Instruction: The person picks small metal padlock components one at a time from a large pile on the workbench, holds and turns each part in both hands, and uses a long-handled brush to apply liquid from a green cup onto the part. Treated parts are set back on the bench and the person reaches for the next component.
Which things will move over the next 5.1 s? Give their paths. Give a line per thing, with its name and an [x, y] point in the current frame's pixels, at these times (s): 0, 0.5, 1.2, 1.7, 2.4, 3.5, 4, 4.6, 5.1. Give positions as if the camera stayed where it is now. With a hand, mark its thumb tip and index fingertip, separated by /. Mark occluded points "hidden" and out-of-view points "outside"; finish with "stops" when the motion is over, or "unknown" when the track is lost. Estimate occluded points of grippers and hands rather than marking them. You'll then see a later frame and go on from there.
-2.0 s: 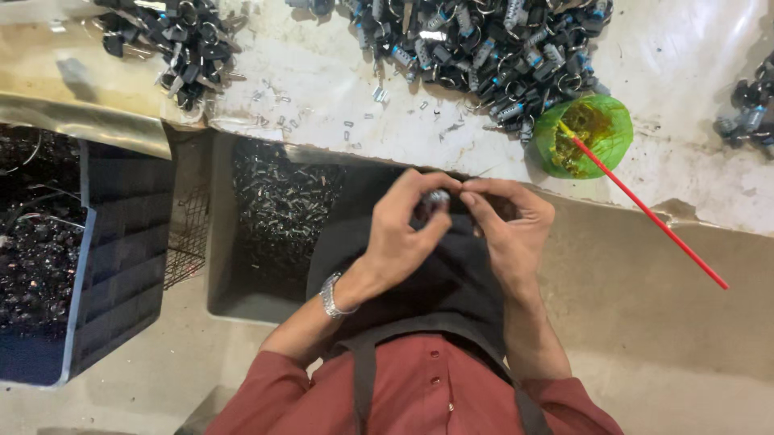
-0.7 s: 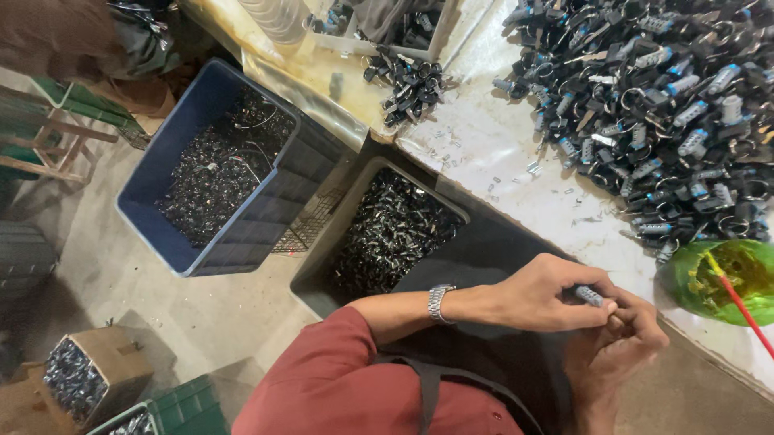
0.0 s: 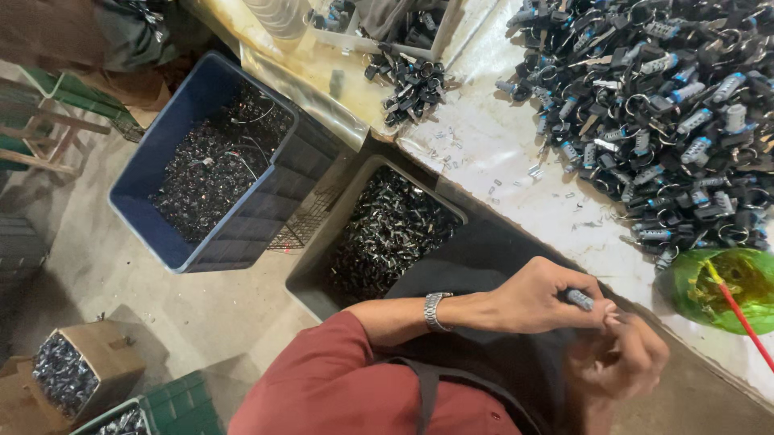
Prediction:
red long-handled brush: [752, 334] [752, 334] [752, 334] [752, 334] outside outside outside stops
lock cylinder with keys: [578, 298] [579, 275] [596, 303] [601, 309] [576, 280] [525, 248] hidden hidden hidden
lock cylinder with keys: hidden hidden hidden hidden hidden hidden hidden [533, 168] [515, 225]
left hand: [603, 319]/[596, 317] [602, 292]/[614, 270] [586, 324]/[605, 291] [583, 325]/[606, 302] [567, 294]/[575, 267] [515, 257]/[517, 235] [591, 173]/[607, 142] [542, 171]/[532, 155] [534, 228]/[529, 225]
right hand: [609, 319]/[618, 326] [645, 327]/[637, 323] [615, 306]/[621, 308] [606, 319]/[621, 323] outside outside [661, 361]/[663, 359] [579, 261]/[606, 236] [593, 289]/[598, 277]

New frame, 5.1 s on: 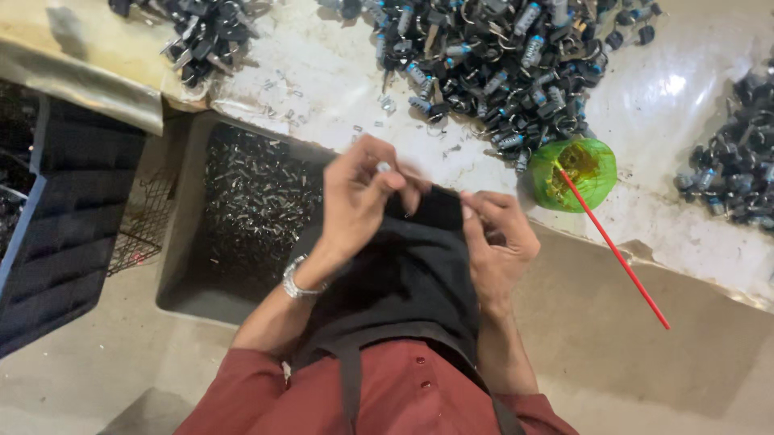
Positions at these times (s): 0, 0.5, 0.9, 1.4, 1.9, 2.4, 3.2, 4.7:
red long-handled brush: [612, 245] [612, 245] [612, 245] [613, 247] [646, 265] [581, 256] [647, 268] [630, 237]
lock cylinder with keys: [385, 170] [470, 218] [478, 224] [461, 208] [467, 211] [484, 210] [415, 192] hidden
left hand: [404, 168]/[398, 166] [466, 233]/[472, 204] [463, 240]/[473, 220] [456, 223]/[460, 195] [457, 223]/[464, 196] [475, 223]/[478, 199] [418, 196]/[416, 178] [381, 156]/[401, 152]
right hand: [468, 208]/[470, 196] [478, 223]/[488, 217] [480, 230]/[493, 230] [614, 264]/[614, 240] [659, 272]/[648, 252] [621, 283]/[602, 266] [670, 298]/[652, 278] [448, 187]/[455, 161]

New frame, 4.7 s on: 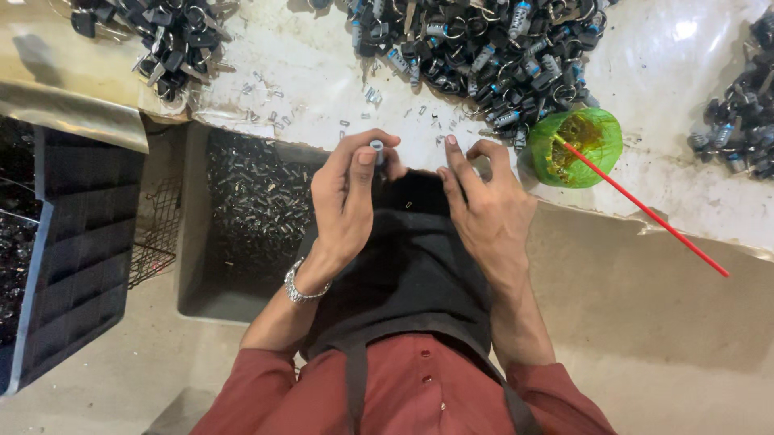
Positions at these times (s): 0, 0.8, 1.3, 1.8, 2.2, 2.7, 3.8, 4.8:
red long-handled brush: [641, 207] [641, 207] [641, 207] [639, 218] [555, 221] [566, 226] [620, 218] [620, 218]
lock cylinder with keys: [377, 152] [466, 206] [475, 210] [460, 194] [460, 186] [456, 183] hidden hidden
left hand: [368, 149]/[391, 142] [461, 222]/[461, 195] [459, 227]/[469, 208] [453, 207]/[455, 181] [456, 198]/[455, 173] [454, 195]/[451, 171] [351, 63]/[336, 43] [340, 89]/[331, 69]
right hand: [444, 172]/[450, 144] [480, 203]/[487, 197] [477, 215]/[487, 211] [661, 223]/[627, 209] [595, 235]/[571, 224] [604, 238]/[581, 227] [480, 207]/[485, 196] [458, 215]/[464, 208]

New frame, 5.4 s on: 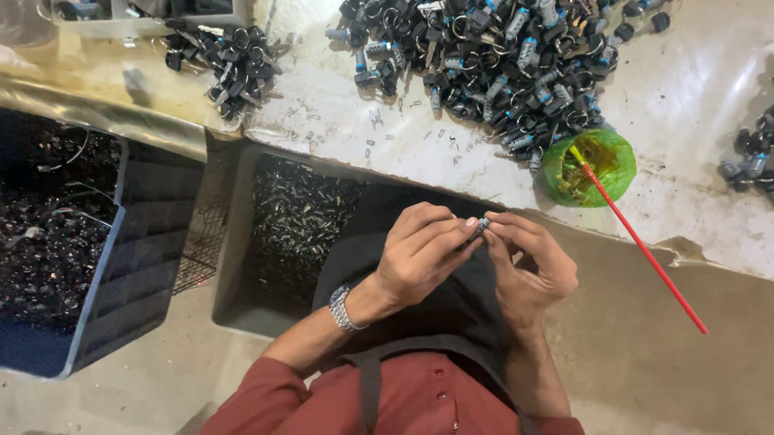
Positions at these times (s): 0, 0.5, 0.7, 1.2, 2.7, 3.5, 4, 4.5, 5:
red long-handled brush: [637, 239] [637, 239] [633, 244] [564, 254] [572, 241] stops
lock cylinder with keys: [479, 226] [480, 231] [478, 209] [465, 207] hidden hidden hidden hidden hidden
lock cylinder with keys: hidden hidden hidden hidden hidden hidden hidden [388, 90] [416, 102]
left hand: [474, 239]/[472, 223] [481, 243]/[474, 219] [470, 226]/[472, 199] [462, 222]/[459, 197] [388, 156]/[380, 136] [214, 43]/[206, 25] [361, 76]/[351, 31] [394, 107]/[381, 96] [406, 106]/[404, 88]
right hand: [491, 227]/[501, 225] [578, 237]/[581, 231] [657, 264]/[631, 236] [602, 279]/[582, 262] [472, 199]/[480, 177] [458, 156]/[459, 141] [459, 148]/[460, 137] [461, 155]/[461, 146] [474, 166]/[474, 160]

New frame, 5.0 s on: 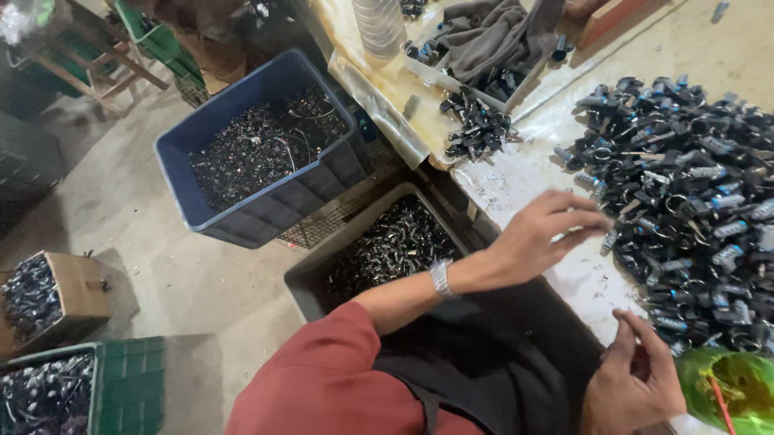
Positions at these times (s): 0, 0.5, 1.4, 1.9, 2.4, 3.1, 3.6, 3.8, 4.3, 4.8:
red long-handled brush: [724, 411] [724, 411] [724, 411] [724, 411] [724, 411] [724, 411] [724, 411] [724, 411] outside outside
lock cylinder with keys: [607, 240] [598, 325] [588, 370] [587, 371] hidden hidden hidden hidden hidden hidden
lock cylinder with keys: hidden [562, 209] [562, 209] [562, 209] [562, 209] [562, 229] [581, 369] [585, 372] [579, 350] [603, 351]
left hand: [596, 238]/[605, 225] [585, 336]/[599, 301] [578, 376]/[592, 353] [564, 371]/[583, 353] [564, 218]/[560, 195] [566, 237]/[574, 220] [579, 374]/[591, 350] [574, 370]/[593, 358] [576, 352]/[594, 334] [593, 354]/[607, 334]
right hand: [620, 322]/[624, 317] [608, 347]/[611, 338] [597, 385]/[612, 384] [595, 389]/[609, 390] [577, 378]/[584, 373] [580, 363]/[588, 356] [595, 375]/[606, 378] [588, 387]/[604, 391] outside outside

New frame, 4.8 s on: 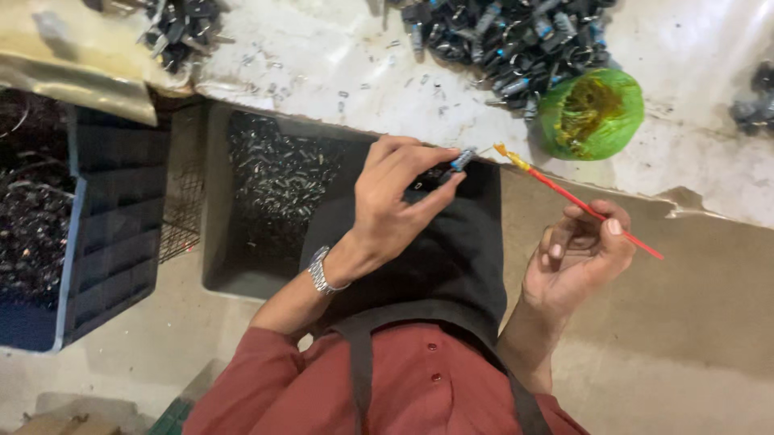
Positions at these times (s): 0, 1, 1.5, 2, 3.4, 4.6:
red long-handled brush: [579, 202] [653, 192] [653, 192] [653, 192] [572, 202] [651, 191]
lock cylinder with keys: hidden hidden [320, 119] [452, 175] [465, 163] hidden
left hand: [454, 175]/[450, 151] outside [328, 119]/[322, 112] [450, 191]/[444, 159] [461, 180]/[459, 148] [427, 24]/outside
right hand: [619, 225]/[600, 207] [537, 192]/[532, 186] [440, 158]/[452, 117] [475, 175]/[479, 165] [613, 223]/[593, 206] [461, 149]/[485, 109]

